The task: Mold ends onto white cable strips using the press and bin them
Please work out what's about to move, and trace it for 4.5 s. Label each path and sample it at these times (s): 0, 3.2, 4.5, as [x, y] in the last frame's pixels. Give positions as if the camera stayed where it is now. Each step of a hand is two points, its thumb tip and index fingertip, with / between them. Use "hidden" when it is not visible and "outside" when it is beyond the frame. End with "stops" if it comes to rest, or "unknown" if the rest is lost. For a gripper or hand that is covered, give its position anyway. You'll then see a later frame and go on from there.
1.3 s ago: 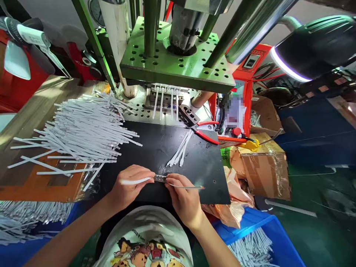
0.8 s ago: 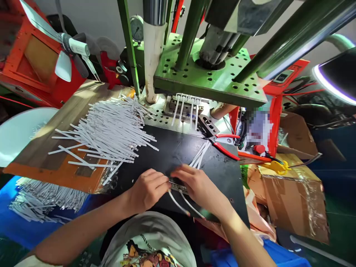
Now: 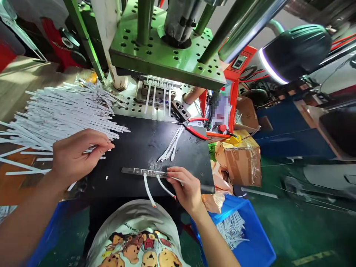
slotted metal jig bar: [146, 172] [153, 170] [160, 90]
slotted metal jig bar: [160, 83] [192, 187] [164, 182]
bunch of molded white cables: [159, 99] [203, 199] hidden
white cable strip: [149, 191] hidden [154, 105]
white cable strip: [166, 188] hidden [164, 101]
white cable strip: [176, 179] hidden [167, 109]
white cable strip: hidden [145, 175] [147, 106]
left hand: [109, 144]/[108, 145] [124, 162]/[131, 166] [154, 84]/[157, 84]
right hand: [170, 176]/[167, 176] [210, 195]/[205, 183] [171, 84]/[163, 77]

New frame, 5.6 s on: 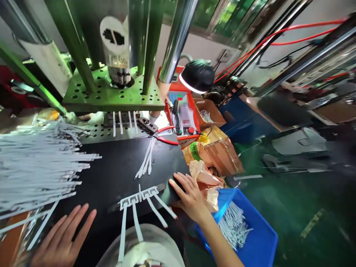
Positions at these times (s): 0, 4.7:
bunch of molded white cables: [146, 219] [150, 155]
left hand: [81, 234]/[95, 213] [143, 165]/[136, 163]
right hand: [178, 194]/[170, 181] [155, 155]/[156, 157]

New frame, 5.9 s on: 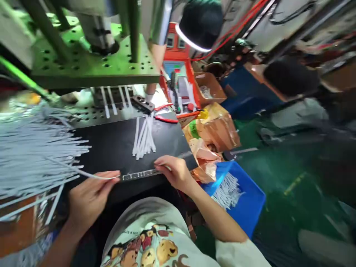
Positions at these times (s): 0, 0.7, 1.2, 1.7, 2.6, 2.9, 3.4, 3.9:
slotted metal jig bar: hidden [112, 85] [112, 85] [112, 85] [112, 85] [115, 87] [118, 91] [122, 95]
slotted metal jig bar: [139, 175] [149, 172] [127, 175] [142, 174] [141, 175] [133, 160] [129, 169] [129, 169]
white cable strip: [112, 101] [112, 101] [112, 101] [112, 101] [112, 101] [112, 101] [114, 106] [120, 113]
white cable strip: [122, 98] [122, 98] [122, 98] [122, 98] [122, 98] [122, 98] [124, 104] [135, 110]
white cable strip: [128, 99] [128, 99] [128, 99] [128, 99] [128, 99] [128, 99] [129, 104] [142, 109]
white cable strip: [105, 102] [105, 102] [105, 102] [105, 102] [105, 102] [105, 102] [106, 108] [111, 117]
white cable strip: hidden [129, 196] [135, 189] [135, 189] [132, 186] [130, 169] [123, 180] [123, 180]
white cable strip: [179, 157] [145, 199] [154, 190] [154, 190] [149, 194] [148, 164] [139, 175] [139, 175]
white cable strip: hidden hidden hidden [57, 196] [128, 190] [122, 166] [117, 181] [117, 181]
white cable strip: hidden hidden hidden [186, 164] [166, 194] [156, 162] [147, 173] [147, 173]
right hand: [152, 166]/[151, 167] [142, 166]/[134, 172] unknown

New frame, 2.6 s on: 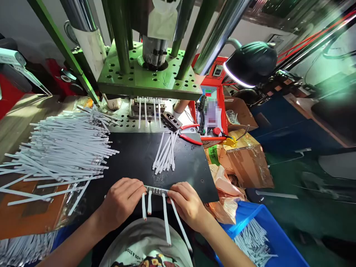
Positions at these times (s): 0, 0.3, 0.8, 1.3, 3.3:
slotted metal jig bar: [149, 100] [151, 102] [154, 105] [157, 109] [164, 191]
slotted metal jig bar: [156, 191] [152, 172] [148, 181] [148, 181] hidden
white cable strip: [146, 112] [146, 112] [148, 118] [152, 124] [166, 206]
white cable strip: [155, 112] [155, 112] [156, 118] [165, 125] [182, 201]
white cable strip: [160, 115] [160, 115] [161, 119] [172, 125] [192, 202]
white cable strip: [140, 116] [140, 116] [141, 118] [143, 127] [154, 204]
white cable strip: [150, 202] [149, 182] [140, 191] [140, 191] [145, 115]
white cable strip: [166, 219] [168, 183] [156, 191] [156, 191] [154, 115]
white cable strip: [144, 205] [142, 177] [135, 191] [135, 191] [140, 116]
white cable strip: [180, 223] [175, 182] [163, 191] [163, 191] [161, 116]
left hand: [142, 194]/[147, 192] [132, 177]/[142, 174] [138, 101]/[142, 97] [139, 112]/[144, 107] [142, 103]/[148, 96]
right hand: [172, 197]/[167, 196] [167, 177]/[162, 177] unknown

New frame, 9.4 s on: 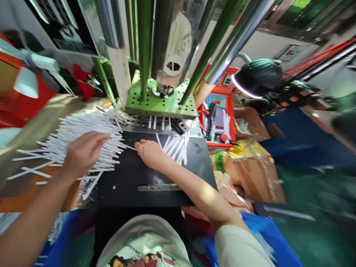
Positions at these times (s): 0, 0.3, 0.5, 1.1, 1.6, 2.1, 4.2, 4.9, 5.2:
slotted metal jig bar: hidden hidden hidden [159, 105] [159, 105] [159, 105] [210, 195] [159, 186] [159, 186]
white cable strip: [155, 122] [155, 122] [155, 122] [155, 122] [155, 122] [155, 122] [219, 211] hidden hidden
white cable strip: [164, 124] [164, 124] [164, 124] [164, 124] [164, 124] [164, 124] [239, 217] hidden hidden
white cable strip: [150, 122] [150, 122] [150, 122] [150, 122] [150, 122] [150, 122] [208, 206] hidden hidden
white cable strip: [170, 124] [170, 124] [170, 124] [170, 124] [170, 124] [170, 124] [251, 218] hidden hidden
white cable strip: hidden [122, 194] [155, 225] [172, 200] [165, 203] [165, 203] hidden [157, 120] [157, 117]
white cable strip: [128, 146] [196, 175] [193, 199] [187, 203] [179, 205] [179, 205] hidden [168, 121] [164, 118]
white cable strip: hidden hidden hidden hidden hidden [101, 211] hidden [150, 120] [150, 117]
white cable strip: hidden hidden hidden hidden hidden [201, 188] hidden [171, 123] [167, 119]
left hand: [106, 143]/[110, 141] [121, 161]/[125, 153] [152, 185]/[157, 185] [162, 191]/[161, 192] [104, 167]/[109, 167] [134, 174]/[135, 168] unknown
right hand: [140, 152]/[139, 152] [173, 182]/[171, 184] [174, 193]/[170, 191] [177, 185]/[165, 191] [128, 146]/[127, 145] [182, 193]/[179, 192] [233, 203]/[222, 198] [173, 109]/[169, 104] [169, 99]/[171, 93]

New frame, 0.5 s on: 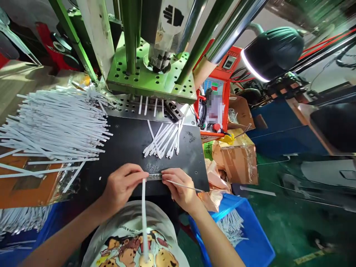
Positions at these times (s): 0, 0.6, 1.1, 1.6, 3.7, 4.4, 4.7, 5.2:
slotted metal jig bar: [154, 177] [158, 175] [147, 177] [149, 177] hidden hidden hidden hidden
slotted metal jig bar: hidden [152, 84] [152, 84] [152, 84] [201, 181] [150, 174] stops
white cable strip: [146, 106] [146, 106] [146, 106] [146, 106] [209, 197] hidden hidden hidden
white cable strip: [156, 108] [156, 108] [156, 108] [156, 108] [228, 202] hidden hidden hidden
white cable strip: [140, 105] [140, 105] [140, 105] [140, 105] [199, 193] hidden hidden hidden
white cable strip: [163, 109] [163, 109] [163, 109] [163, 109] [237, 201] hidden hidden hidden
white cable strip: [144, 217] [163, 189] [155, 192] [155, 192] hidden [150, 103] [149, 99] [147, 104]
white cable strip: [185, 186] [178, 191] [171, 193] [171, 193] hidden [161, 104] [158, 100] [157, 104]
white cable strip: hidden hidden hidden [82, 205] hidden [141, 102] [142, 99] [140, 107]
white cable strip: hidden hidden hidden [193, 175] hidden [165, 107] [161, 103] [162, 110]
left hand: [142, 175]/[148, 175] [153, 180]/[152, 181] [86, 156]/[92, 155] [121, 163]/[122, 157] unknown
right hand: [165, 181]/[161, 180] [169, 174]/[156, 180] [115, 132]/[114, 130] [174, 181]/[170, 180] [222, 189]/[212, 184] [168, 90]/[164, 84] [165, 78]/[166, 69] [162, 83]/[155, 76]

